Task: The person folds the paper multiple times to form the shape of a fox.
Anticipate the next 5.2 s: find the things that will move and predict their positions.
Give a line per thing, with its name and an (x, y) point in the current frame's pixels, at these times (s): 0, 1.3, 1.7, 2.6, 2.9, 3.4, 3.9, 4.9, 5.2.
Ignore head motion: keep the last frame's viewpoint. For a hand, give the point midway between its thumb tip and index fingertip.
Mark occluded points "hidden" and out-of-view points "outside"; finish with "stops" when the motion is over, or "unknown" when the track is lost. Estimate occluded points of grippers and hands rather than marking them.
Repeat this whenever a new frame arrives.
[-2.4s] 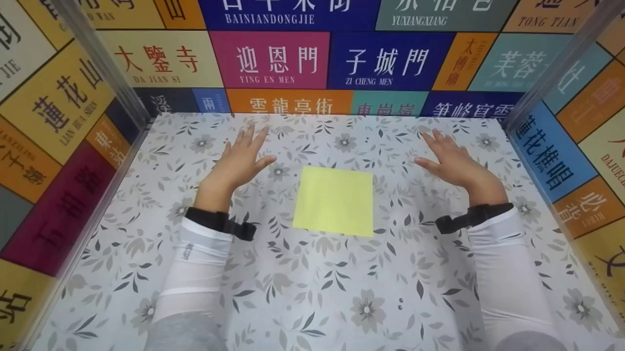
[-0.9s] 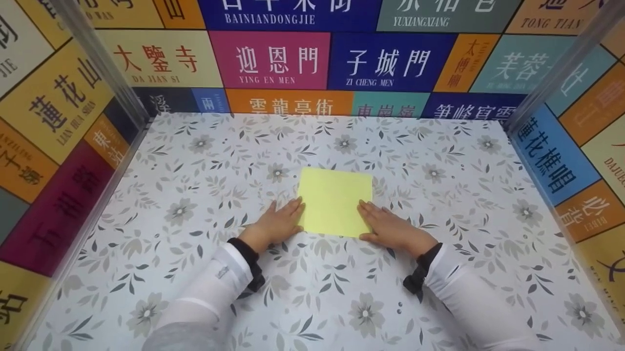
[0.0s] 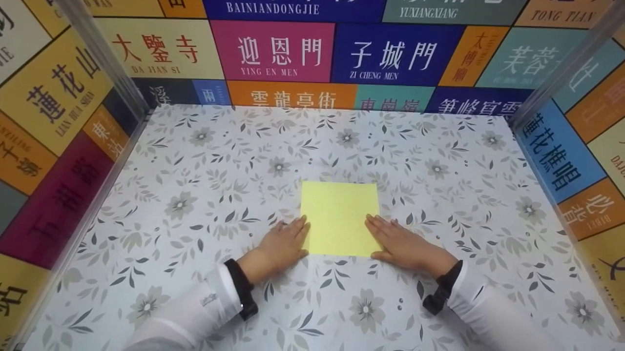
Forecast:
yellow sheet of paper: (340, 218) (343, 232) stops
left hand: (315, 234) (313, 209) unknown

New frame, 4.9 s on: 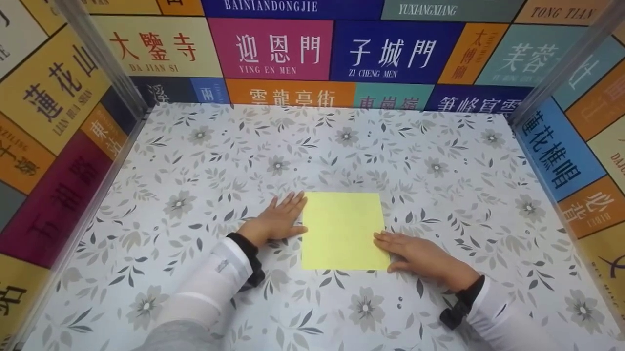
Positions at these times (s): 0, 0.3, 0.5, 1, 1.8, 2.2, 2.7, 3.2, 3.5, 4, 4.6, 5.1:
yellow sheet of paper: (344, 231) (344, 230) (343, 229) (344, 229) (339, 227) (332, 223) (327, 220) stops
right hand: (386, 251) (385, 247) (385, 244) (390, 244) (379, 224) (359, 205) (338, 189) (327, 187) stops

